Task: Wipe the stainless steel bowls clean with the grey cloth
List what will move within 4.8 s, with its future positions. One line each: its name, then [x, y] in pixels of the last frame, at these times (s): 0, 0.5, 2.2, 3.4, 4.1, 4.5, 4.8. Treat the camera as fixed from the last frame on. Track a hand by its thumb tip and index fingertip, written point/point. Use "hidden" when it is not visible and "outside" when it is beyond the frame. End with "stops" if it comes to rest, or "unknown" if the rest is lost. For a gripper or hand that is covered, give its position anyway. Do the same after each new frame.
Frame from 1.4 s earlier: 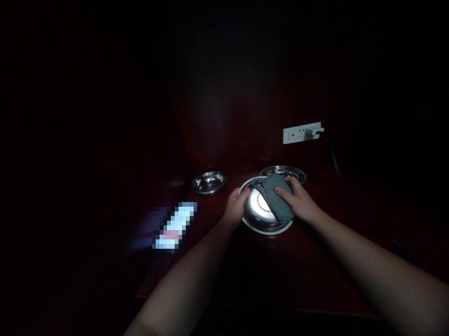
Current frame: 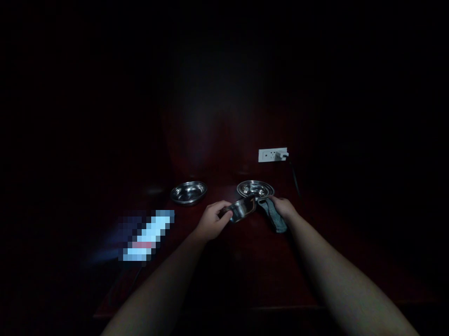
stainless steel bowl: [243, 208] [242, 213] [244, 203] [245, 202] [254, 188] [259, 188] [259, 188]
grey cloth: [274, 215] [275, 210] [267, 217] [271, 217] [264, 224] [254, 217] [253, 216]
wide stainless steel bowl: [255, 190] [255, 190] [249, 200] [246, 203] [254, 191] [259, 191] [259, 191]
left hand: [233, 213]/[235, 212] [231, 225]/[234, 226] [239, 220]/[227, 195] [239, 216]/[231, 198] [246, 200]/[242, 190] [248, 199]/[240, 187] [243, 208]/[237, 192]
right hand: [268, 196]/[271, 204] [267, 196]/[266, 200] [261, 198]/[260, 201] [269, 192]/[267, 201] [256, 206]/[264, 200] [254, 229]/[258, 208] [257, 223]/[256, 207]

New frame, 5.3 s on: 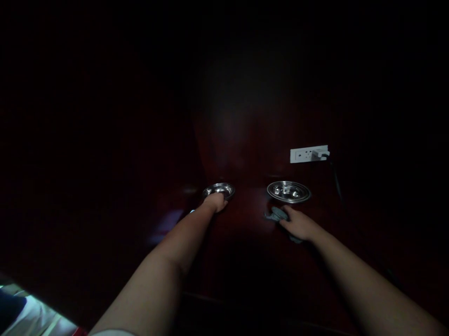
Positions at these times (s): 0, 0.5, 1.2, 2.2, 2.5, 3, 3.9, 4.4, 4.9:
grey cloth: [280, 217] [280, 218] [278, 221] [287, 210] [289, 221] [289, 215] [293, 195] [288, 209] [291, 214]
stainless steel bowl: [220, 191] [221, 192] [224, 190] [250, 197] [253, 202] [251, 201] [261, 208] [262, 210] [264, 209]
left hand: [229, 203]/[224, 200] [228, 201]/[225, 200] [225, 186]/[226, 187] [224, 193]/[227, 191] [228, 196]/[232, 195] [226, 197]/[230, 196] [236, 198]/[241, 198] [237, 198]/[244, 199] [237, 197]/[245, 198]
right hand: [280, 221]/[279, 214] [280, 223]/[278, 216] [283, 228]/[277, 214] [285, 206]/[281, 205] [281, 208]/[278, 204] [288, 204]/[279, 206] [289, 196]/[290, 198] [288, 195]/[289, 193] [292, 193]/[287, 203]

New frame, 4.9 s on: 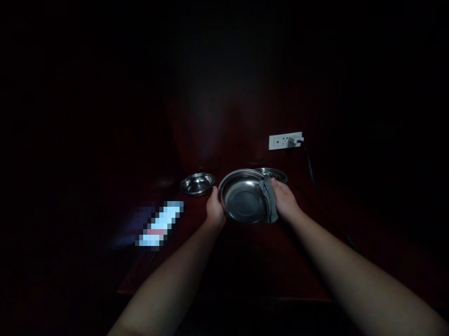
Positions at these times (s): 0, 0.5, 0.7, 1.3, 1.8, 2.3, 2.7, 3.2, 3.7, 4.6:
grey cloth: [269, 199] [258, 205] [258, 213] [264, 203] [256, 210] [246, 209] [250, 205] [252, 197] [248, 208] [258, 201]
stainless steel bowl: [244, 196] [243, 199] [242, 202] [250, 201] [256, 200] [249, 194] [247, 192] [244, 190] [247, 193] [246, 188]
left hand: [216, 187]/[225, 187] [219, 184]/[247, 198] [221, 186]/[243, 200] [235, 207]/[241, 199] [243, 207]/[242, 193] [237, 199]/[231, 187] [240, 198]/[229, 186] [238, 195]/[227, 184] stops
right hand: [271, 178]/[266, 189] [260, 198]/[266, 203] [259, 202]/[267, 210] [264, 185]/[270, 197] [253, 203]/[257, 203] [250, 211]/[249, 215] [252, 207]/[256, 214] [252, 205]/[252, 200] [260, 217]/[257, 220] [257, 197]/[270, 185]

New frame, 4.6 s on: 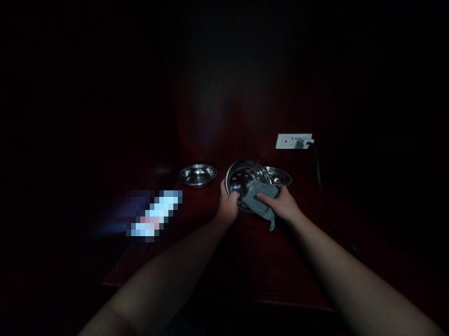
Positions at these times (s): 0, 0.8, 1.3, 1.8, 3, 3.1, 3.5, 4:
grey cloth: [260, 200] [269, 200] [270, 200] [270, 201] [265, 203] stops
stainless steel bowl: [249, 185] [257, 189] [258, 189] [255, 191] [251, 194] stops
left hand: [237, 193]/[231, 177] [244, 201]/[238, 183] [246, 202]/[241, 185] [242, 203]/[245, 195] [237, 197]/[239, 189] stops
right hand: [259, 195]/[273, 185] [267, 194]/[269, 186] [268, 195]/[269, 189] [269, 197]/[268, 191] [265, 200]/[263, 192] stops

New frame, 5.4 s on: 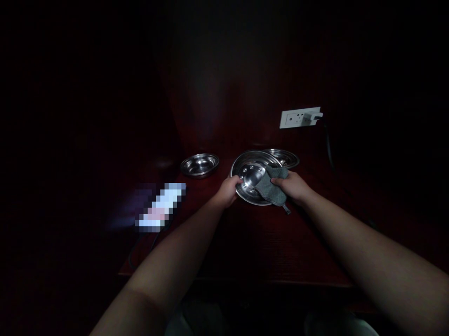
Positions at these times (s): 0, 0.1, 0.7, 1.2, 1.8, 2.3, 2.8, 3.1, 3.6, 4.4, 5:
stainless steel bowl: [257, 177] [256, 177] [258, 177] [256, 176] [256, 175] [255, 176] [256, 178] [256, 179] [257, 181] [255, 188] [260, 172]
left hand: [242, 181]/[243, 175] [241, 181]/[243, 175] [245, 173]/[249, 172] [243, 176]/[248, 174] [242, 175]/[247, 173] [241, 177]/[246, 175] [240, 178]/[245, 177] [240, 179]/[245, 177] [241, 180]/[246, 179] [238, 183]/[246, 182] [251, 185]/[252, 175]
right hand: [271, 181]/[269, 175] [271, 181]/[270, 176] [273, 176]/[272, 173] [269, 179]/[269, 173] [272, 179]/[269, 174] [271, 179]/[268, 174] [271, 180]/[268, 177] [271, 180]/[268, 178] [271, 181]/[268, 179] [270, 184]/[266, 181] [274, 172]/[272, 171]

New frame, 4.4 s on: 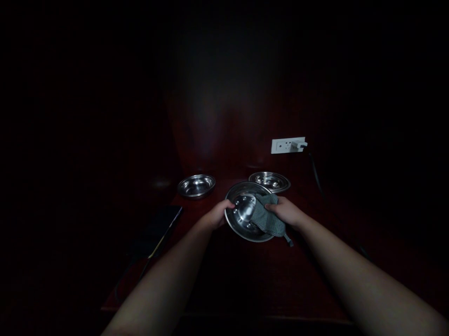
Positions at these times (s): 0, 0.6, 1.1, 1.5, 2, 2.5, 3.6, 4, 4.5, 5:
grey cloth: [269, 216] [268, 204] stops
stainless steel bowl: [251, 211] [255, 195] stops
left hand: [234, 206]/[242, 205] [246, 208]/[248, 198] [244, 208]/[249, 200] [242, 208]/[250, 202] [243, 205]/[251, 200] stops
right hand: [265, 207]/[261, 204] [269, 195]/[267, 194] [267, 197]/[264, 194] stops

